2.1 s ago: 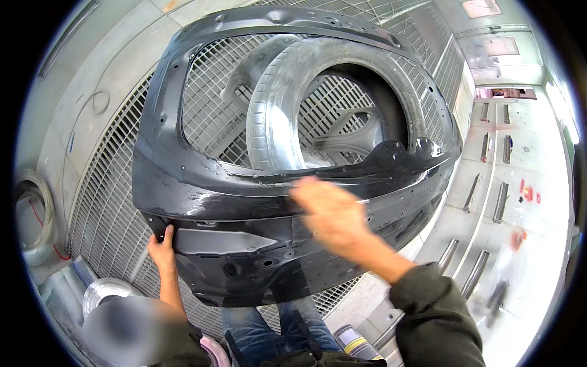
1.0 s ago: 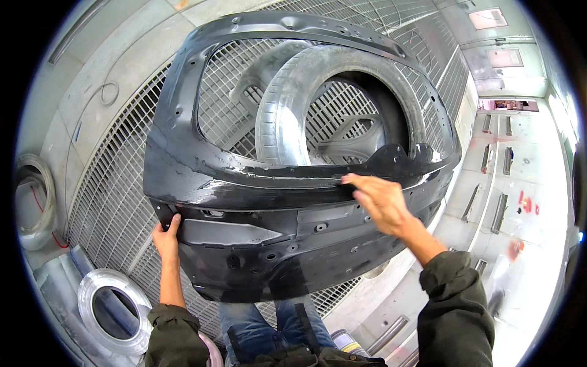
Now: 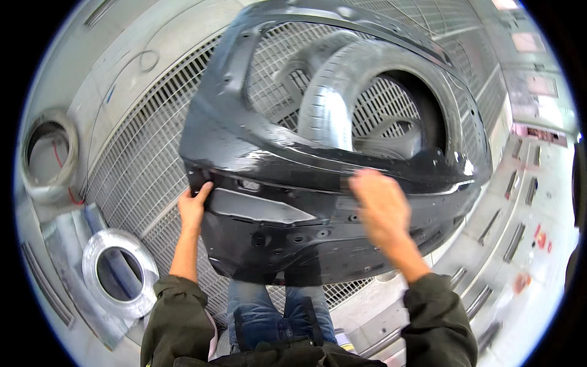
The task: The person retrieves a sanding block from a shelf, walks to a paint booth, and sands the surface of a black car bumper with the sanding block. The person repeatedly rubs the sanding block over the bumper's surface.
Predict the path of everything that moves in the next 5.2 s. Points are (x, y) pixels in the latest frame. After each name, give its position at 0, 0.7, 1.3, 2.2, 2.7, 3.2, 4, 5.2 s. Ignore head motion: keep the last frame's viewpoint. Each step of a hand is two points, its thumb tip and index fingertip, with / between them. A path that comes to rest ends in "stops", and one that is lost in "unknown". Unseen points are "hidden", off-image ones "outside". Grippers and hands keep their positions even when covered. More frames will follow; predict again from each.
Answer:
dark sandpaper sheet: (369, 193) (257, 151) (261, 153) (318, 190) (202, 115) (201, 111) (211, 127) (191, 133)
black car tailgate panel: (326, 170) (310, 159) (312, 160) (308, 159) (300, 154) stops
left hand: (209, 184)/(205, 185) (221, 184)/(215, 191) (220, 184)/(214, 189) (220, 188)/(214, 190) (227, 190)/(217, 195) stops
right hand: (354, 207)/(349, 182) (250, 164)/(244, 131) (255, 165)/(251, 137) (335, 198)/(306, 155) (200, 134)/(204, 97) (207, 125)/(203, 95) (199, 139)/(209, 103) (187, 158)/(197, 105)

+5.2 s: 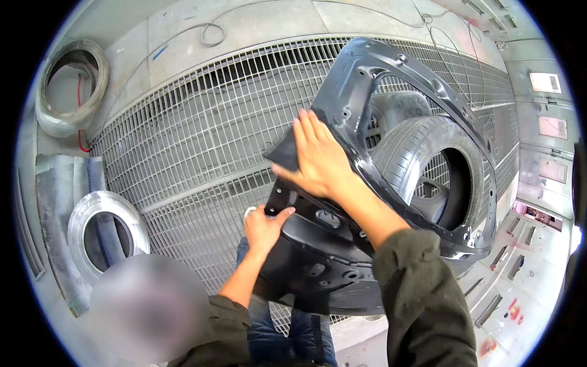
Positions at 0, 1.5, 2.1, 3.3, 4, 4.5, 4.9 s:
dark sandpaper sheet: (291, 150) (318, 205) (280, 162) (371, 244) (376, 242) (351, 236) (343, 234)
left hand: (292, 210)/(273, 211) (291, 211)/(276, 210) (292, 209)/(275, 211) (286, 210)/(272, 211) (283, 209)/(268, 210) (275, 207)/(264, 206) (274, 205)/(263, 203)
right hand: (279, 173)/(305, 123) (323, 219)/(309, 182) (275, 188)/(286, 135) (365, 251)/(363, 211) (367, 257)/(374, 213) (357, 247)/(365, 211) (348, 246)/(358, 213)

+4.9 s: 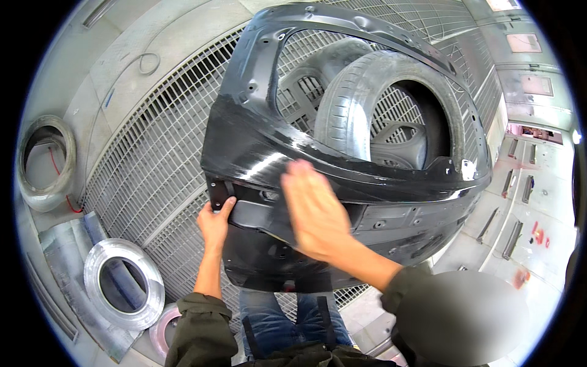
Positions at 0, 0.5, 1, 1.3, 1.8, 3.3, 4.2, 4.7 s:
dark sandpaper sheet: (290, 207) (342, 193) (306, 176) (251, 142) (269, 162) (213, 187) (203, 155) (324, 193)
black car tailgate panel: (328, 172) (328, 167) (327, 168) (323, 166) (324, 166) (315, 168) (324, 167) (328, 169)
left hand: (230, 199)/(222, 200) (238, 199)/(228, 203) (237, 199)/(228, 202) (239, 199)/(229, 205) (241, 199)/(231, 205) (242, 199)/(231, 203) (235, 199)/(226, 203) (235, 198)/(226, 201)
right hand: (301, 218)/(297, 181) (334, 210)/(330, 173) (294, 185)/(283, 148) (252, 157)/(244, 122) (271, 174)/(256, 130) (224, 183)/(205, 155) (211, 175)/(211, 128) (315, 215)/(319, 158)

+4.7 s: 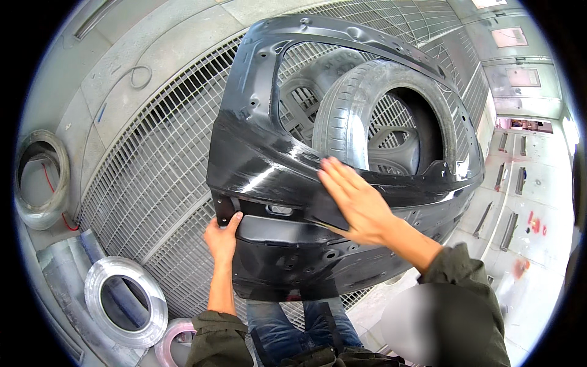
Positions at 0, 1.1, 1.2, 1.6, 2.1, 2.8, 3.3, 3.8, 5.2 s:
dark sandpaper sheet: (330, 204) (433, 192) (440, 195) (297, 190) (390, 209) (360, 206) (219, 176) (416, 213) (367, 198)
black car tailgate panel: (328, 179) (344, 184) (344, 184) (336, 182) (331, 183) (325, 182) (343, 181) (349, 173) (341, 174)
left hand: (238, 213)/(229, 216) (226, 211)/(220, 212) (226, 211)/(220, 212) (226, 210)/(221, 211) (234, 212)/(225, 215) (245, 211)/(233, 219) (228, 210)/(223, 211) (220, 204)/(214, 205) (229, 209)/(228, 222)
right hand: (323, 226)/(324, 170) (415, 202)/(419, 177) (427, 198)/(433, 176) (301, 211)/(293, 168) (395, 229)/(380, 194) (364, 229)/(340, 187) (225, 186)/(215, 151) (411, 218)/(418, 193) (354, 197)/(365, 192)

